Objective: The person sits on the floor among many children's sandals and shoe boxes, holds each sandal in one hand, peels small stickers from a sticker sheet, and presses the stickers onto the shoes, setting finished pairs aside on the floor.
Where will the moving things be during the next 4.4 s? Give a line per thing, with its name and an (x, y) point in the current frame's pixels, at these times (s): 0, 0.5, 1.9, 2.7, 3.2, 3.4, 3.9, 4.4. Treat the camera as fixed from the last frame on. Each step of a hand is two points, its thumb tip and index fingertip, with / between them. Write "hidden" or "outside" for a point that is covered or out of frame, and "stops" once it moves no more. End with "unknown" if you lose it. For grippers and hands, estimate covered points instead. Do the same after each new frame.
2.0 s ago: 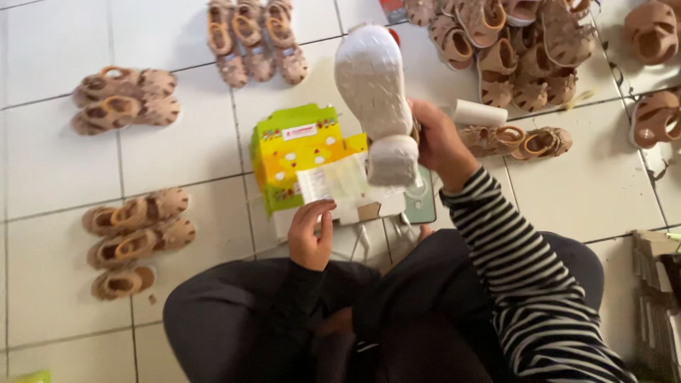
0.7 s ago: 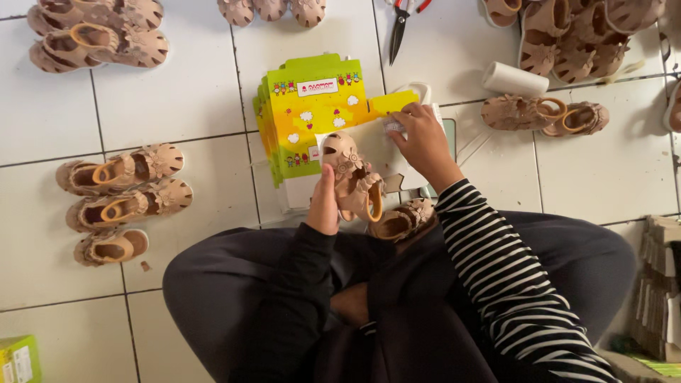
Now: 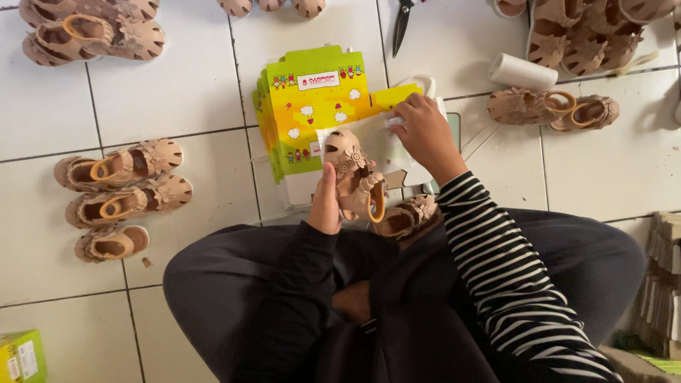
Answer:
tan child's sandal with white sole: (353, 176) (353, 177) (353, 177) (354, 175) (347, 173) (348, 172) (334, 168) (335, 173)
left hand: (325, 163)/(361, 158) (323, 163)/(359, 157) (325, 164)/(359, 157) (325, 163)/(362, 157) (315, 160)/(356, 152) (314, 160)/(356, 153) (294, 158)/(348, 141) (300, 165)/(336, 146)
right hand: (392, 128)/(397, 114) (392, 130)/(397, 116) (393, 128)/(395, 115) (393, 127)/(398, 116) (392, 122)/(403, 114) (392, 123)/(404, 116) (377, 161)/(364, 152) (370, 185)/(347, 174)

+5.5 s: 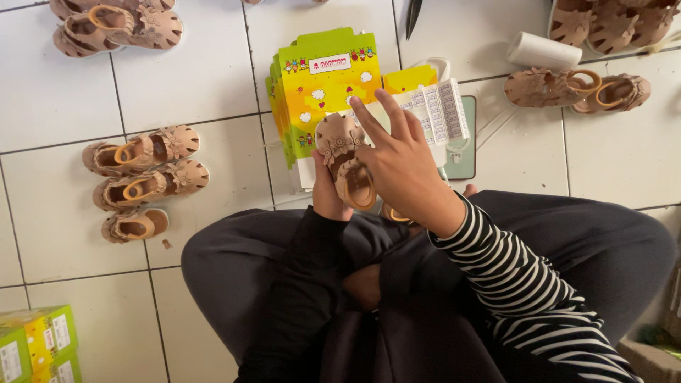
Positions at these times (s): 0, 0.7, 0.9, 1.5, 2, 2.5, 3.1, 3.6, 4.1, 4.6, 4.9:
tan child's sandal with white sole: (346, 162) (342, 156) (327, 154) (334, 159) (343, 155) (332, 158) (620, 131) (598, 128) (601, 122) (616, 122) (616, 122)
tan child's sandal with white sole: (399, 213) (399, 213) (399, 213) (399, 213) (399, 213) (399, 213) (399, 213) (399, 213) (399, 213) (415, 202) (414, 209)
left hand: (313, 152)/(341, 131) (307, 145)/(339, 125) (294, 147)/(338, 125) (300, 152)/(332, 129) (315, 148)/(343, 129) (306, 142)/(339, 126) (305, 149)/(346, 135) (313, 148)/(347, 139) (320, 152)/(355, 140) (308, 143)/(340, 134) (326, 140)/(348, 135)
right hand: (369, 165)/(365, 158) (381, 162)/(349, 151) (371, 178)/(346, 167) (359, 195)/(354, 179) (373, 198)/(367, 180) (354, 211)/(346, 187) (600, 125)/(608, 121) (575, 118)/(594, 125) (594, 104)/(620, 92) (398, 233)/(398, 224) (439, 207)/(430, 197)

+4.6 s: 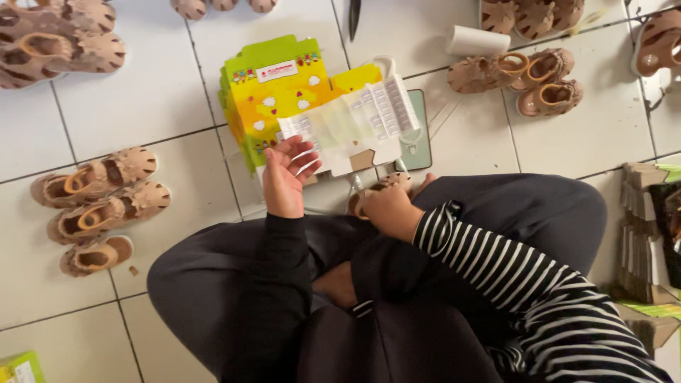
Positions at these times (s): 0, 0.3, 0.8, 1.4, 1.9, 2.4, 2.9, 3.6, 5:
tan child's sandal with white sole: (378, 196) (369, 199) (343, 167) (311, 166) (319, 158) (322, 160) (317, 167) (320, 170) (301, 162)
left hand: (266, 151)/(298, 139) (284, 146)/(306, 139) (286, 157)/(311, 136) (284, 151)/(315, 134) (315, 165)/(313, 138) (316, 165)/(317, 138) (276, 152)/(329, 134) (285, 158)/(325, 137) (263, 158)/(306, 130)
right hand: (369, 229)/(368, 220) (399, 197)/(391, 189) (381, 142)/(360, 137) (389, 128)/(377, 123) (381, 131)/(379, 113) (378, 124)/(385, 117) (364, 160)/(347, 147) (352, 181)/(338, 176) (352, 192)/(327, 184)

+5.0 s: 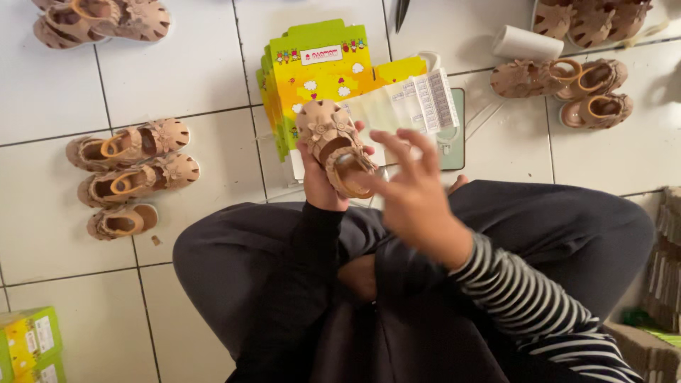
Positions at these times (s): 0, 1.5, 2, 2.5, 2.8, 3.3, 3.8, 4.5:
tan child's sandal with white sole: (337, 149) (323, 135) (160, 61) (102, 57) (87, 58) stops
tan child's sandal with flower trim: hidden hidden hidden hidden hidden hidden outside (384, 132)
white sticker sheet: (388, 111) (388, 111) (388, 111) (388, 111) (388, 111) (388, 111) (388, 111) (452, 90)
left hand: (297, 142)/(343, 118) (288, 137)/(308, 109) (136, 119)/(148, 103) (113, 130)/(121, 116) (138, 114)/(143, 98) (294, 105)/(321, 93) (351, 117)/(358, 103) (274, 130)/(314, 101)
right hand: (386, 185)/(363, 173) (366, 187)/(358, 159) (196, 60)/(202, 53) (130, 43)/(118, 36) (214, 59)/(201, 51) (510, 15)/outside outside (450, 128)/(450, 93)

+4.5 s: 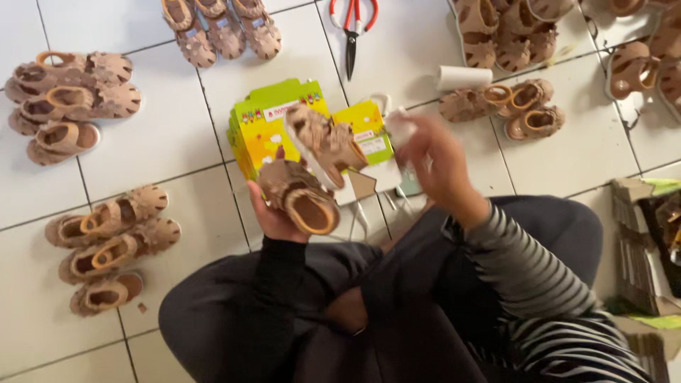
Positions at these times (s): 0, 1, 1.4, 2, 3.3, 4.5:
tan child's sandal with flower trim: (298, 198) (308, 209) (350, 242) (284, 235) (265, 222) (265, 186)
tan child's sandal with flower trim: (325, 144) (325, 144) (325, 144) (294, 162) (273, 163) (273, 163)
white sticker sheet: (400, 128) (393, 124) (382, 140) (367, 143) (340, 154) (340, 154)
left hand: (246, 184)/(281, 152) (273, 191)/(305, 175) (345, 212)/(358, 206) (247, 213)/(291, 193) (217, 211)/(268, 185) (237, 204)/(274, 169)
right hand: (407, 159)/(400, 130) (388, 134)/(401, 125) (372, 157)/(386, 123) (347, 192)/(331, 171) (351, 159)/(344, 152) (382, 160)/(377, 153)

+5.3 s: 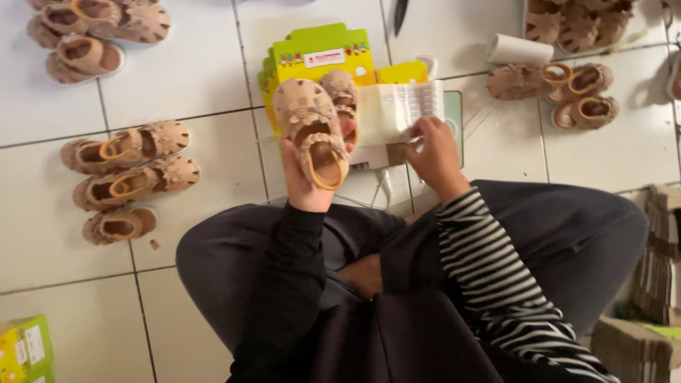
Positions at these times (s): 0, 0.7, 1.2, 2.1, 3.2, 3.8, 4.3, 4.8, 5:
tan child's sandal with flower trim: (312, 133) (353, 146) (353, 146) (345, 145) (188, 182) (185, 193) (158, 222) stops
left hand: (278, 138)/(327, 112) (324, 145)/(360, 130) (324, 146)/(363, 131) (310, 142)/(345, 124) (74, 259)/(69, 233) (134, 266)/(148, 231) (125, 193)/(118, 160) (405, 145)/(417, 127) (397, 138)/(407, 124)
right hand: (407, 146)/(414, 134) (387, 158)/(372, 150) (378, 155)/(379, 153) (376, 161)/(369, 161) (198, 195)/(186, 182) (186, 223)/(169, 216) (250, 165)/(235, 152) (537, 21)/outside (538, 9)/outside

